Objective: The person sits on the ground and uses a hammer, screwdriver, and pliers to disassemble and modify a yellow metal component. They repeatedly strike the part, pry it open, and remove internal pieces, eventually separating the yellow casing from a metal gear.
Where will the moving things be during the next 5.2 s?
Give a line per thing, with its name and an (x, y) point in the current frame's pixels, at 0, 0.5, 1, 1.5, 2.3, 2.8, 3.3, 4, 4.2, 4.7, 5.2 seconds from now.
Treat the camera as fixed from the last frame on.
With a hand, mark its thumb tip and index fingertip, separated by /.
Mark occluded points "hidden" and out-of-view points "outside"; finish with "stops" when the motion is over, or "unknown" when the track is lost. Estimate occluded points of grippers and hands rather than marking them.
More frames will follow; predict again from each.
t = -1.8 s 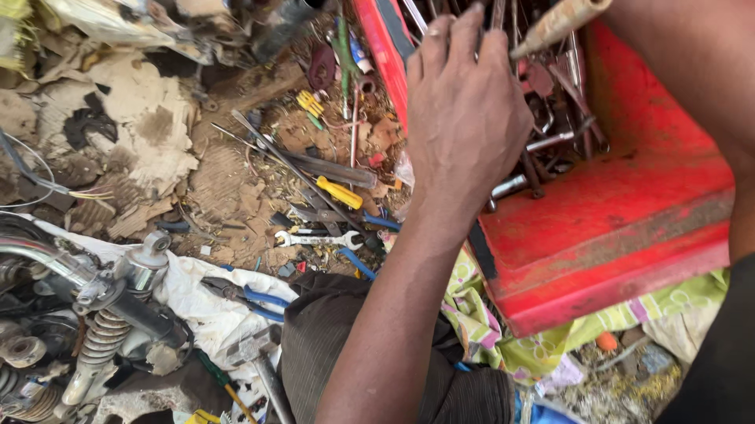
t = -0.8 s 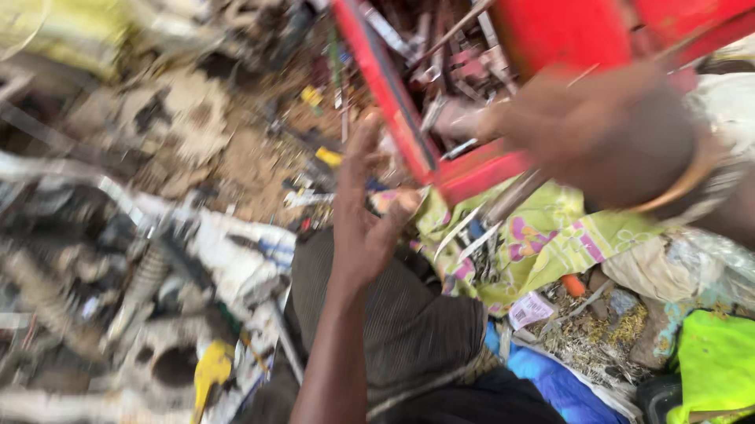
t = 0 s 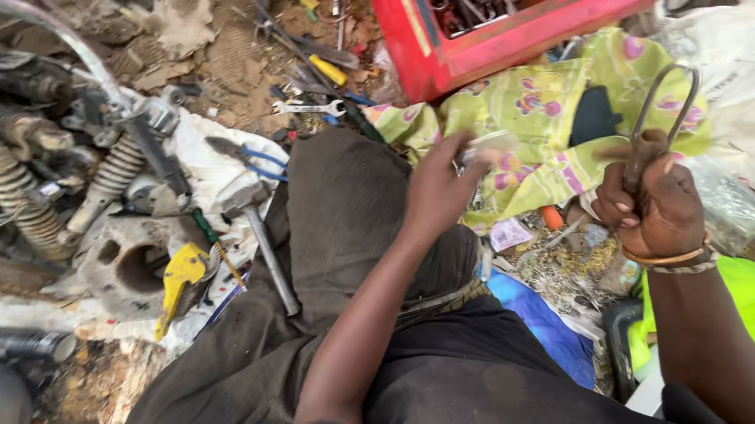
yellow metal cutter with gear: (183, 271) (183, 271) (183, 271) (183, 271) (183, 271) (183, 271) (183, 271) (181, 258) (184, 254) (183, 258) (196, 257)
steel hammer: (262, 236) (262, 236) (262, 236) (262, 236) (289, 228) (290, 225) (292, 215) (312, 216) (300, 183) (233, 226) (248, 245)
metal socket tool with wire loop: (645, 151) (352, 194) outside outside outside hidden hidden hidden hidden hidden hidden
left hand: (480, 161)/(460, 133) (362, 255)/(357, 238) outside outside outside outside (150, 294)/(123, 285) (192, 286)/(170, 274) (192, 286)/(175, 270) (177, 288)/(178, 279) (186, 284)/(183, 274)
right hand: (659, 164)/(617, 157) (346, 231)/(321, 214) (298, 297)/(288, 292) (244, 237)/(243, 236) (254, 222)/(253, 220) (250, 226)/(253, 221) (263, 219)/(265, 213) (285, 209)/(274, 171) (275, 191)/(279, 186) (228, 265)/(216, 226) (217, 275)/(207, 238)

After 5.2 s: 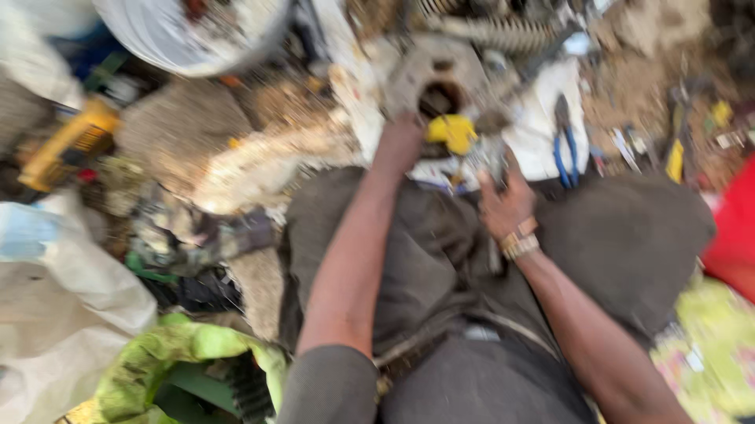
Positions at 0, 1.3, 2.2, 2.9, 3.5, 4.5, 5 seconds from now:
yellow metal cutter with gear: (451, 132) (467, 125) (464, 129) (459, 108) (466, 123) (400, 84) (400, 84)
steel hammer: (494, 177) (529, 149) (500, 142) (517, 128) (510, 158) (501, 202) (501, 202)
right hand: (482, 173)/(506, 144) (516, 174)/(537, 145) (488, 164)/(513, 139) (501, 156)/(527, 128) (498, 173)/(516, 150) (533, 164)/(545, 149) (592, 18)/(580, 40)

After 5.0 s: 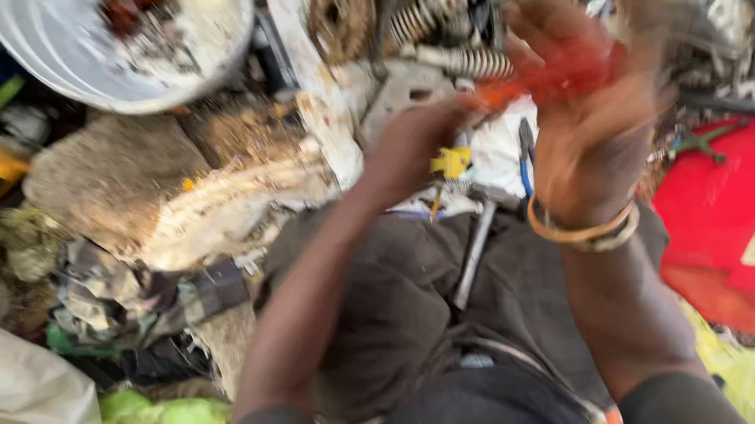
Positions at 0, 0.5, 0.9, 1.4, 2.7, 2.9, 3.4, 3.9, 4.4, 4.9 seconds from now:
yellow metal cutter with gear: (451, 161) (451, 161) (451, 161) (447, 149) (438, 147) (444, 137) (445, 116) (444, 115) (446, 115) (440, 124)
red-handled screwdriver: (519, 87) (569, 121) (562, 119) (588, 136) (554, 126) (540, 122) (514, 92) (503, 81) (520, 103) (513, 89)
left hand: (453, 104)/(464, 102) (475, 152)/(488, 147) (471, 147)/(487, 145) (424, 166)/(425, 149) (422, 163)/(423, 153) (424, 165)/(424, 140) (441, 175)/(427, 129) (444, 174)/(424, 132) (445, 174)/(425, 135) (444, 178)/(424, 142)
right hand: (614, 103)/(591, 115) (708, 77)/(623, 111) (695, 82)/(627, 107) (606, 135)/(616, 124) (641, 62)/(605, 98) (666, 94)/(605, 122) (640, 92)/(581, 116) (605, 66)/(564, 105) (632, 107)/(587, 127) (603, 94)/(565, 123)

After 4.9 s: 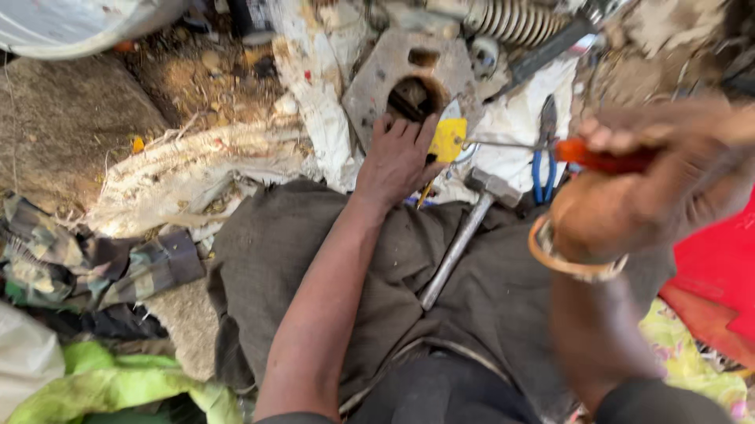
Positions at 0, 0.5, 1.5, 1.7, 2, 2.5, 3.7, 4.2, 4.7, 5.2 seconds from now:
yellow metal cutter with gear: (447, 138) (452, 130) (468, 147) (471, 143) (468, 142) (453, 152) (454, 154) (455, 140) (453, 153) (450, 145)
steel hammer: (468, 231) (468, 231) (468, 231) (468, 231) (468, 231) (468, 231) (529, 204) (616, 184) (609, 208) (473, 240)
red-handled screwdriver: (571, 150) (531, 172) (729, 380) (723, 362) (720, 362) outside stops
left hand: (446, 164)/(431, 114) (448, 161)/(434, 108) (434, 156)/(435, 176) (434, 155)/(435, 177) (430, 152)/(429, 172) (410, 163)/(411, 149) (417, 161)/(417, 148) (425, 167)/(416, 146) stops
right hand: (708, 160)/(625, 171) (678, 215)/(622, 221) (521, 181)/(534, 182) (519, 179)/(533, 179) (517, 178)/(533, 176) (497, 209)/(525, 202) (506, 255)/(544, 215) (537, 257)/(537, 235) (547, 253)/(552, 221) (468, 258)/(454, 262)

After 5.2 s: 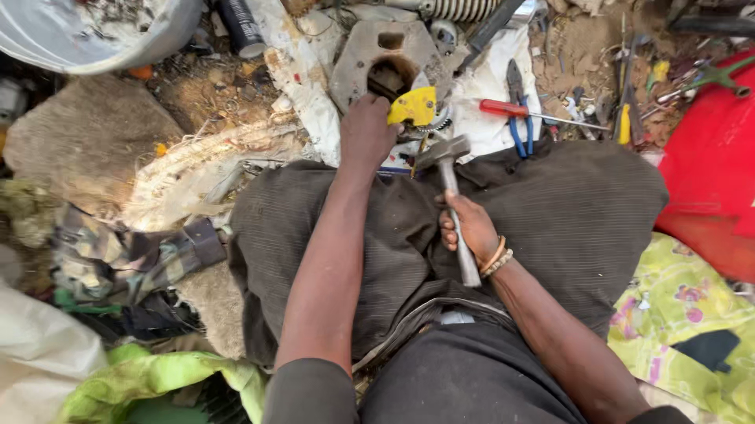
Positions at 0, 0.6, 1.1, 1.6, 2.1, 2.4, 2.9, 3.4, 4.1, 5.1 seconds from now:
yellow metal cutter with gear: (413, 106) (426, 98) (433, 99) (429, 78) (416, 79) (418, 90) (422, 88) (416, 91) (417, 89) (416, 99)
steel hammer: (452, 188) (438, 211) stops
red-handled screwdriver: (519, 112) (551, 124) (564, 64) (508, 44) (484, 63) (482, 58) (499, 70) (479, 69) (481, 55) (477, 52)
left hand: (398, 134)/(387, 120) (414, 116)/(411, 97) (447, 104)/(453, 97) (436, 118)/(433, 83) (435, 134)/(411, 79) (436, 134)/(412, 80) (435, 140)/(413, 80) stops
right hand: (447, 199)/(439, 210) (497, 119)/(504, 108) (662, 43)/(569, 63) outside/(550, 40) (581, 44)/(529, 67) (591, 8)/(535, 47) (601, 37)/(557, 60) (566, 37)/(531, 69) (528, 22)/(508, 62) outside/(542, 51)

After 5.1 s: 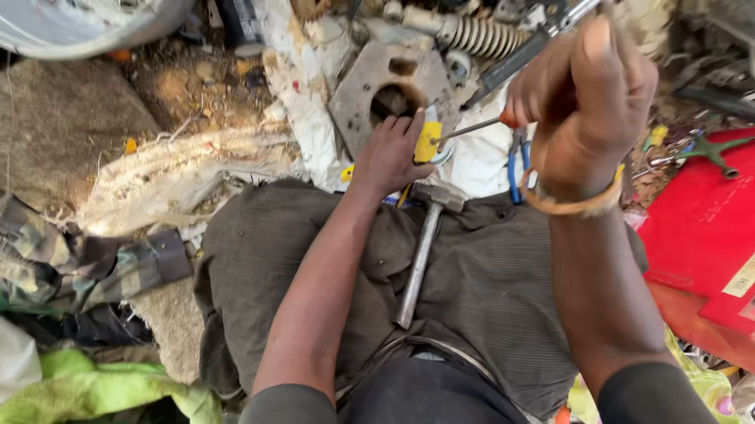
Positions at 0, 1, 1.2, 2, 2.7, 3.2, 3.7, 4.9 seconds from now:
yellow metal cutter with gear: (427, 141) (424, 148) (433, 148) (430, 151) (430, 154) (429, 151) (350, 185) (434, 144)
red-handled screwdriver: (510, 118) (528, 137) (536, 136) (538, 124) (533, 135) (542, 144) (512, 119) (541, 112)
left hand: (433, 171)/(421, 107) (435, 171)/(425, 102) (435, 169)/(428, 103) (437, 171)/(428, 104) (437, 172)/(429, 105) (436, 172)/(427, 103) (454, 143)/(458, 129) (436, 152)/(443, 127)
right hand: (627, 87)/(583, 137) (614, 99)/(578, 106) (562, 124)/(600, 119) (572, 136)/(590, 99) (560, 150)/(552, 127) (566, 157)/(581, 125) (498, 151)/(521, 114) (487, 121)/(502, 108)

